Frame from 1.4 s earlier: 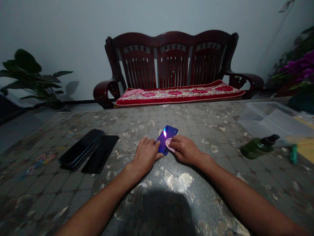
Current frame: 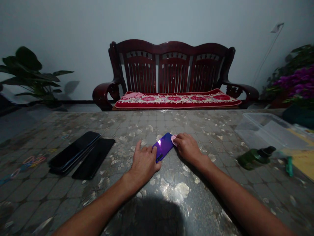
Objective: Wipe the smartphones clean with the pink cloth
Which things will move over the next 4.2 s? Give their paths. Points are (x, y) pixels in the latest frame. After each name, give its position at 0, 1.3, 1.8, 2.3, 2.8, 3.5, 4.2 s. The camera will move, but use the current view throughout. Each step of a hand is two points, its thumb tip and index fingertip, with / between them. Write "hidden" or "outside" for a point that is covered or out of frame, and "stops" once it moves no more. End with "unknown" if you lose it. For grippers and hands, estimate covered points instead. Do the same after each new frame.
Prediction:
pink cloth: (174, 139) (166, 137) (164, 139) (167, 143) (167, 143) (174, 134) (168, 132)
left hand: (159, 161)/(157, 152) (159, 162)/(156, 153) (158, 162)/(155, 154) (158, 163)/(155, 154) (156, 163)/(155, 155) (153, 158)/(159, 146) (152, 150)/(153, 146)
right hand: (177, 144)/(173, 144) (168, 140)/(165, 142) (166, 143)/(164, 144) (170, 147)/(167, 148) (170, 147)/(167, 149) (172, 135)/(172, 137) (170, 137)/(164, 134)

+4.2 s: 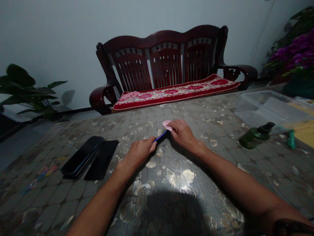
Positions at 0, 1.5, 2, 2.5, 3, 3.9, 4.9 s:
purple-backed smartphone: (159, 138) (160, 132) (160, 131) (153, 131) (146, 127) (152, 140) (147, 134)
pink cloth: (167, 125) (168, 120) (170, 118) (173, 128) (166, 139) (148, 127) (157, 150)
left hand: (154, 144)/(155, 141) (155, 139)/(153, 138) (154, 138)/(155, 138) (150, 116)/(148, 118) (131, 115)/(144, 106) (137, 121)/(154, 116) (128, 121)/(145, 115)
right hand: (170, 129)/(164, 127) (170, 123)/(164, 120) (169, 123)/(166, 122) (167, 130)/(165, 128) (158, 135)/(158, 132) (148, 135)/(141, 129) (161, 159)/(151, 152)

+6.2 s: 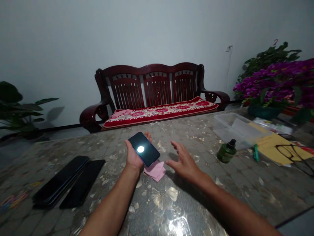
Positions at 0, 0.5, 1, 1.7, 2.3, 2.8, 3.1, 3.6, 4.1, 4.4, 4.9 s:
purple-backed smartphone: (144, 149) (151, 146) (181, 139) (197, 139) stops
pink cloth: (155, 170) (155, 170) (155, 170) (155, 170) (155, 170) (155, 170) (155, 170) (151, 171) (153, 167) stops
black smartphone: (84, 183) (84, 183) (84, 183) (84, 183) (84, 183) (84, 183) (84, 183) (84, 183) (84, 183) (84, 180) (91, 179)
left hand: (125, 139)/(140, 131) (146, 137)/(148, 131) (141, 143)/(137, 135) (135, 160)/(135, 154) (136, 162)/(137, 157) (136, 163)/(138, 158) (137, 165)/(139, 158) (133, 165)/(137, 157) (113, 164)/(110, 156) (98, 174)/(94, 164) (102, 174)/(91, 162)
right hand: (168, 160)/(170, 142) (157, 160)/(160, 138) (184, 150)/(189, 133) (194, 143)/(204, 134) (194, 142)/(202, 138) (195, 141)/(203, 137) (182, 144)/(182, 139) (152, 170)/(150, 163) (151, 162)/(156, 165) stops

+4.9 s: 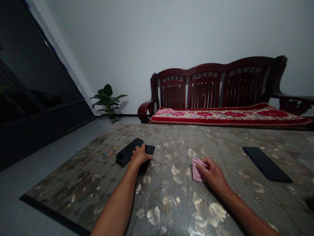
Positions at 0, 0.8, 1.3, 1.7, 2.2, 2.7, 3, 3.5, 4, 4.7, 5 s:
pink cloth: (198, 169) (207, 163) (215, 160) (214, 159) (209, 161) (205, 160) (207, 162) (213, 159) stops
black smartphone: (145, 158) (176, 159) (193, 165) (195, 168) (196, 173) (196, 174) (197, 174) (199, 174) (196, 168) stops
left hand: (151, 157)/(145, 145) (180, 147)/(177, 147) (196, 152)/(196, 151) (193, 159)/(196, 154) (192, 167)/(195, 160) (190, 176)/(197, 167) (193, 185)/(196, 168) (203, 180)/(199, 156) (201, 170)/(197, 154) (200, 170)/(198, 154) (198, 173)/(196, 154)
right hand: (197, 164)/(201, 168) (204, 158)/(205, 159) (216, 158)/(212, 155) (214, 157)/(211, 154) (211, 157)/(206, 155) (207, 163)/(201, 159) (209, 161)/(203, 157) (214, 158)/(211, 154) stops

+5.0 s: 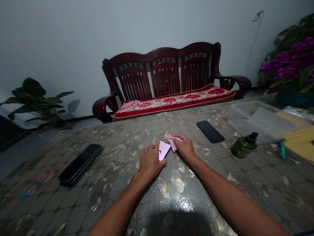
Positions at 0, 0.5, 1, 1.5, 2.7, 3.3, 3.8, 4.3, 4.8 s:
pink cloth: (173, 142) (173, 142) (164, 143) (160, 153) (158, 149) (158, 145) (158, 153) (161, 159) (162, 155)
left hand: (162, 159)/(159, 142) (160, 169)/(158, 147) (154, 185)/(160, 159) (155, 181)/(158, 163) (158, 182)/(159, 167) (159, 182)/(160, 168) (159, 180)/(160, 168) (158, 180)/(159, 169) (158, 180)/(157, 170)
right hand: (174, 140)/(171, 138) (174, 141)/(171, 138) (166, 143)/(162, 143) (163, 154)/(160, 156) (164, 149)/(158, 152) (162, 148)/(157, 150) (163, 154)/(157, 157) (169, 162)/(162, 166) (169, 158)/(162, 163)

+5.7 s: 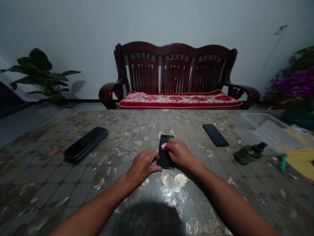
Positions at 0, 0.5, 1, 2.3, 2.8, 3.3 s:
pink cloth: (164, 146) (166, 146) (164, 153) (169, 146) (167, 148) (168, 132)
left hand: (160, 170)/(157, 161) (161, 167)/(157, 158) (164, 166)/(159, 157) (162, 162)/(164, 152) (161, 160)/(164, 155) (161, 160)/(164, 157)
right hand: (169, 150)/(163, 152) (170, 148)/(165, 151) (170, 155)/(165, 158) (173, 150)/(168, 151) (172, 151)/(169, 154) (169, 134)/(167, 136)

